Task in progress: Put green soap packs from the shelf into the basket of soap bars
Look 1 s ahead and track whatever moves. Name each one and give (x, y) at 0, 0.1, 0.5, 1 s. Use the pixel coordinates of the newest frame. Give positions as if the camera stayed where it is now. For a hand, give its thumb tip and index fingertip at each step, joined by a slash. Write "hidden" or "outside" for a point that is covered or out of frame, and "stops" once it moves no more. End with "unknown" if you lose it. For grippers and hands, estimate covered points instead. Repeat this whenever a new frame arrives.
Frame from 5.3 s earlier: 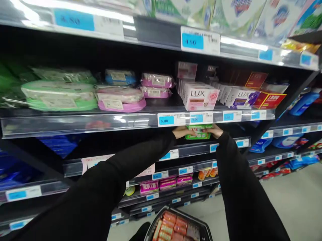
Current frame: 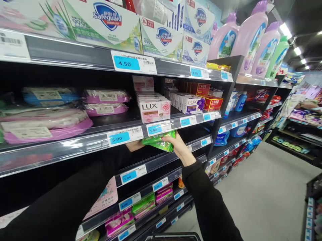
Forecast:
green soap pack: (164, 145) (161, 149) (156, 162) (160, 188)
pair of green soap packs: (157, 139) (154, 141) (149, 150) (152, 169)
right hand: (161, 138)/(165, 128) (160, 141)/(164, 130) (157, 150)/(159, 140) (159, 180)/(162, 158)

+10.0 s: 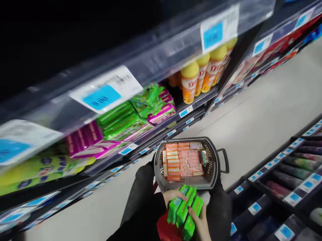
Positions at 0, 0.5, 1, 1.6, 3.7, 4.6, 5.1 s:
green soap pack: (193, 218) (198, 177) (182, 155) hidden (184, 153) stops
green soap pack: (186, 206) (172, 185) (166, 193) (165, 194) (187, 159) (185, 156) (186, 156)
pair of green soap packs: (177, 204) (166, 180) (162, 187) (160, 189) (149, 179) (155, 176) (153, 171)
right hand: (191, 211)/(197, 200) (200, 173)/(197, 174) (187, 156)/(185, 153) unknown

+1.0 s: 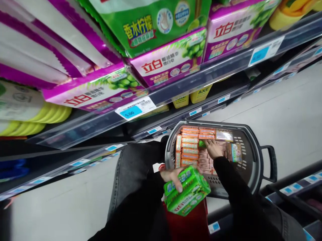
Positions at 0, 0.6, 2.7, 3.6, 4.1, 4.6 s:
green soap pack: (191, 197) (191, 200) (209, 150) (205, 146) stops
pair of green soap packs: (183, 186) (182, 189) (167, 170) (176, 166) (172, 157) (191, 165)
left hand: (181, 196)/(202, 168) (182, 200)/(201, 166) (161, 164)/(188, 149) (169, 163)/(189, 153) (165, 152)/(181, 141) (201, 186)/(196, 151)

